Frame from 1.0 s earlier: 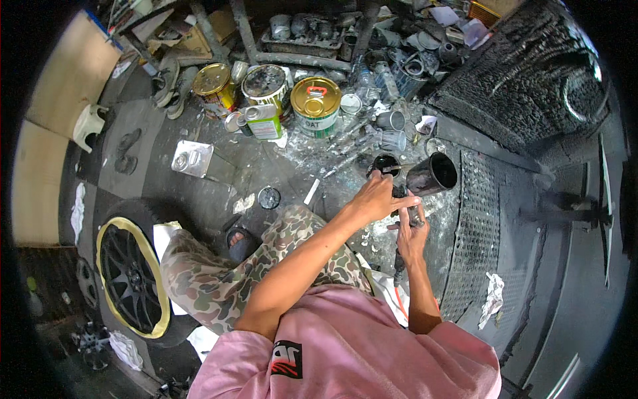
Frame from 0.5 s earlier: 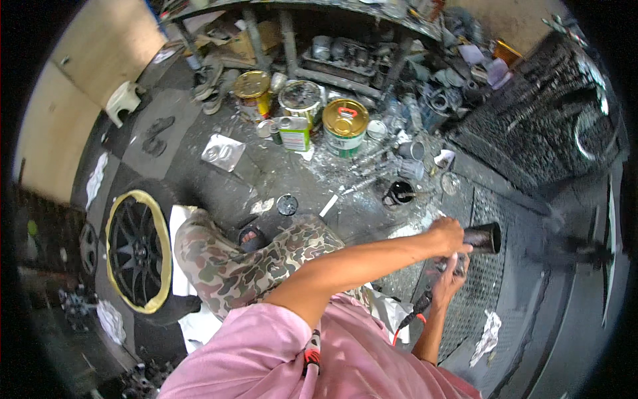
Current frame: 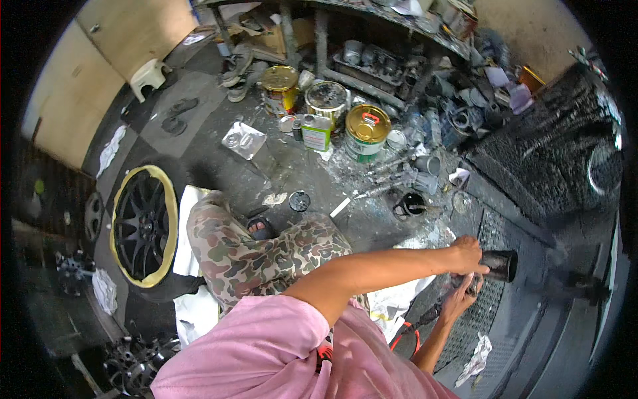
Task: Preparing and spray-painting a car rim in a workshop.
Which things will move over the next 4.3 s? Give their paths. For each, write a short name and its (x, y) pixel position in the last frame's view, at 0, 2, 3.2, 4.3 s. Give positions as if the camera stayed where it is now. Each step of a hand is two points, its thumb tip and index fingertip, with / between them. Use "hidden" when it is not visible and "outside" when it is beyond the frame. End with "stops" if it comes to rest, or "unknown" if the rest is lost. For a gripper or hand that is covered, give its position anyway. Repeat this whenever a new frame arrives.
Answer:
spray gun with black paint cup: (482, 269) (504, 277) (506, 272) (496, 220)
left hand: (484, 272)/(466, 259) (503, 293)/(488, 263) (497, 285)/(491, 253) (382, 271)/(367, 263)
right hand: (470, 274)/(472, 266) (494, 282)/(498, 276) (500, 274)/(500, 269) (486, 217)/(486, 222)

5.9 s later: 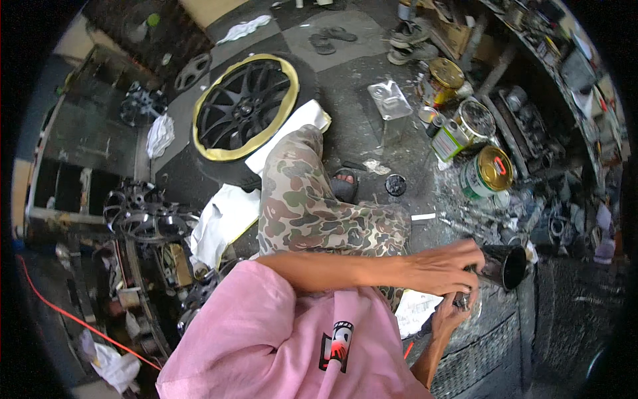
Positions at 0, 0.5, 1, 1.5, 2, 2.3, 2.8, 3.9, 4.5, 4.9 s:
spray gun with black paint cup: (482, 273) (416, 204) (360, 182) (336, 161) (326, 158) (317, 158) (327, 151) (311, 151) stops
left hand: (459, 290)/(468, 284) (396, 267)/(399, 259) (345, 244)/(349, 238) (300, 201)/(302, 198) (250, 165)/(254, 148) (259, 178)/(267, 166) (258, 178)/(266, 167) (257, 185)/(263, 172) (308, 203)/(316, 200) (303, 199)/(312, 195)
right hand: (455, 284)/(467, 274) (400, 227)/(410, 207) (339, 202)/(351, 185) (323, 181)/(334, 167) (315, 176)/(327, 163) (306, 175)/(321, 162) (316, 164)/(333, 156) (300, 168)/(313, 156) (293, 166)/(310, 153) (292, 167)/(311, 153)

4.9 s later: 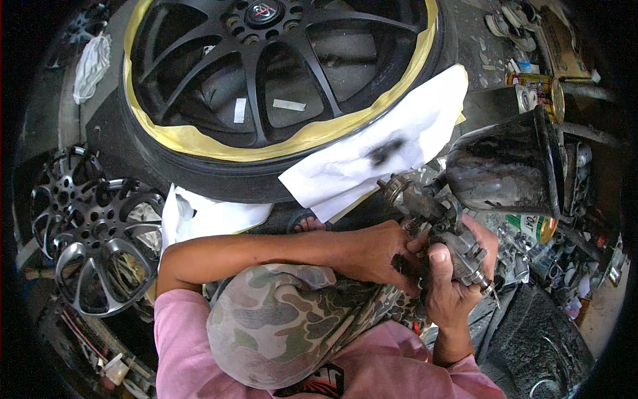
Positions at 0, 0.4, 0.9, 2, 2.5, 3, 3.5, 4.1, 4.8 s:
spray gun with black paint cup: (451, 202) (459, 199) (476, 195) (480, 190) (495, 188) (482, 190) (465, 197) (494, 185) (471, 197)
left hand: (412, 288)/(418, 270) (338, 73)/(329, 92) (387, 70)/(351, 104) (386, 73)/(351, 109) stops
right hand: (428, 252)/(457, 217) (436, 247)/(461, 211) (459, 236)/(479, 207) (463, 230)/(483, 204) (481, 220)/(499, 194) (465, 232)/(489, 203) (443, 244)/(468, 210) (477, 223)/(496, 198) (448, 241)/(476, 208)

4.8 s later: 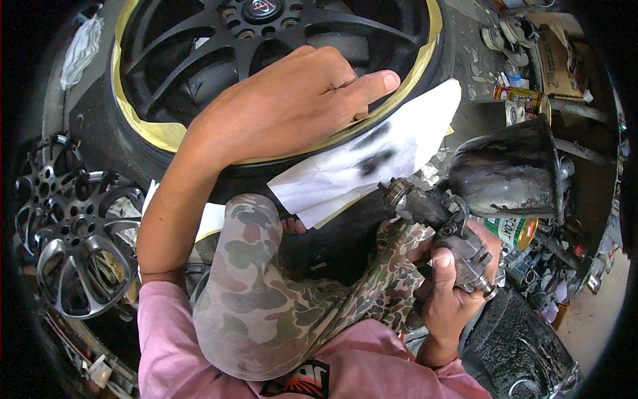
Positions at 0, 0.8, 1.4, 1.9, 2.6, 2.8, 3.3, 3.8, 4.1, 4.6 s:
spray gun with black paint cup: (457, 210) (466, 206) (497, 210) (498, 231) (480, 197) (477, 185) (472, 183) (474, 185) (475, 188) (473, 196)
left hand: (388, 88)/(342, 118) (386, 89)/(346, 114) (382, 86)/(340, 109) (196, 193)/(230, 213) (288, 334)/(279, 287) (278, 317)/(278, 285) (276, 310)/(280, 280) (272, 246)/(284, 229) (381, 237)/(380, 194) (378, 223)/(396, 169)
right hand: (433, 252)/(461, 221) (446, 245)/(469, 218) (479, 242)/(495, 218) (475, 244)/(486, 231) (466, 198)/(469, 192) (467, 192)/(468, 187) (467, 191)/(472, 190) (464, 194)/(468, 192) (466, 206)/(475, 206) (458, 224)/(468, 222)

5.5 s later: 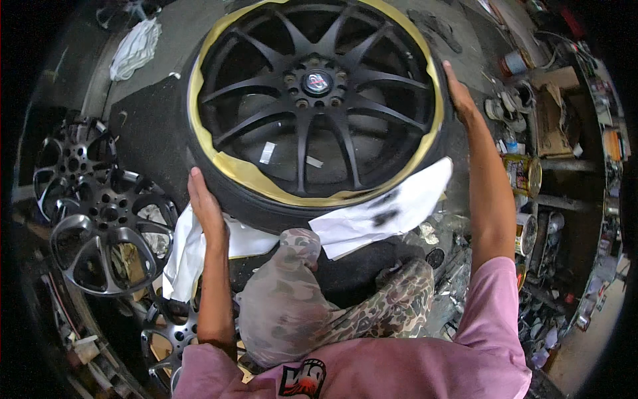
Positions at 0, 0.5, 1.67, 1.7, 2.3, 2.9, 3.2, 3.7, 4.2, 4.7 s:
spray gun with black paint cup: (463, 248) (463, 248) (463, 248) (463, 248) (463, 248) (463, 248) (463, 248) (463, 248) (464, 245) (477, 264)
white masking paper sheet with tape edge: (384, 212) (384, 212) (298, 231) (301, 232) (336, 223) (369, 216) (378, 210) (390, 215) stops
left hand: (193, 172)/(199, 169) (196, 165)/(201, 161) (224, 202)/(223, 211) (225, 204)/(225, 212) (268, 236)/(261, 219) (323, 277)/(344, 234) (323, 261)/(348, 222) (321, 227)/(345, 214) (312, 223)/(341, 214) (321, 243)/(345, 220)
right hand: (445, 62)/(445, 81) (439, 47)/(434, 65) (369, 224)/(372, 229) (372, 222)/(375, 228) (409, 191)/(412, 198) (425, 170)/(434, 171) (430, 165)/(443, 167) (430, 221)/(438, 214) (461, 249)/(454, 249) (465, 272)/(465, 269)

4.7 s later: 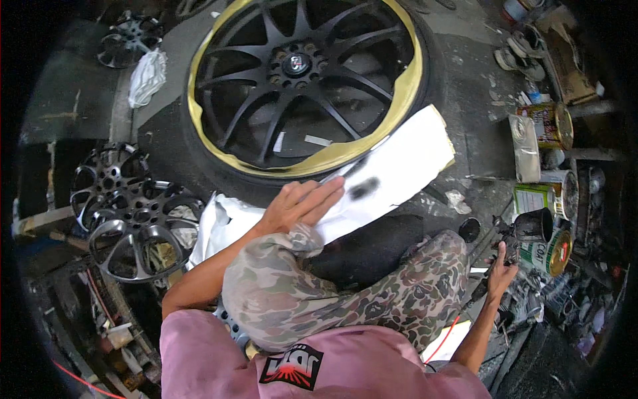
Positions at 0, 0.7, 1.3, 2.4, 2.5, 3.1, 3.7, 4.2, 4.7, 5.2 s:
spray gun with black paint cup: (514, 234) (460, 221) (454, 204) (461, 185) (460, 185) (456, 180) (465, 166) (452, 173) (453, 172) (471, 166)
left hand: (320, 217)/(337, 189) (328, 204)/(342, 187) stops
right hand: (502, 245)/(502, 241) (439, 256)/(460, 226) (431, 235)/(447, 210) (443, 214)/(461, 189) (442, 214)/(460, 189) (438, 211)/(454, 184) (454, 190)/(467, 172) (438, 204)/(454, 181) (438, 201)/(454, 178) (460, 185)/(470, 171)

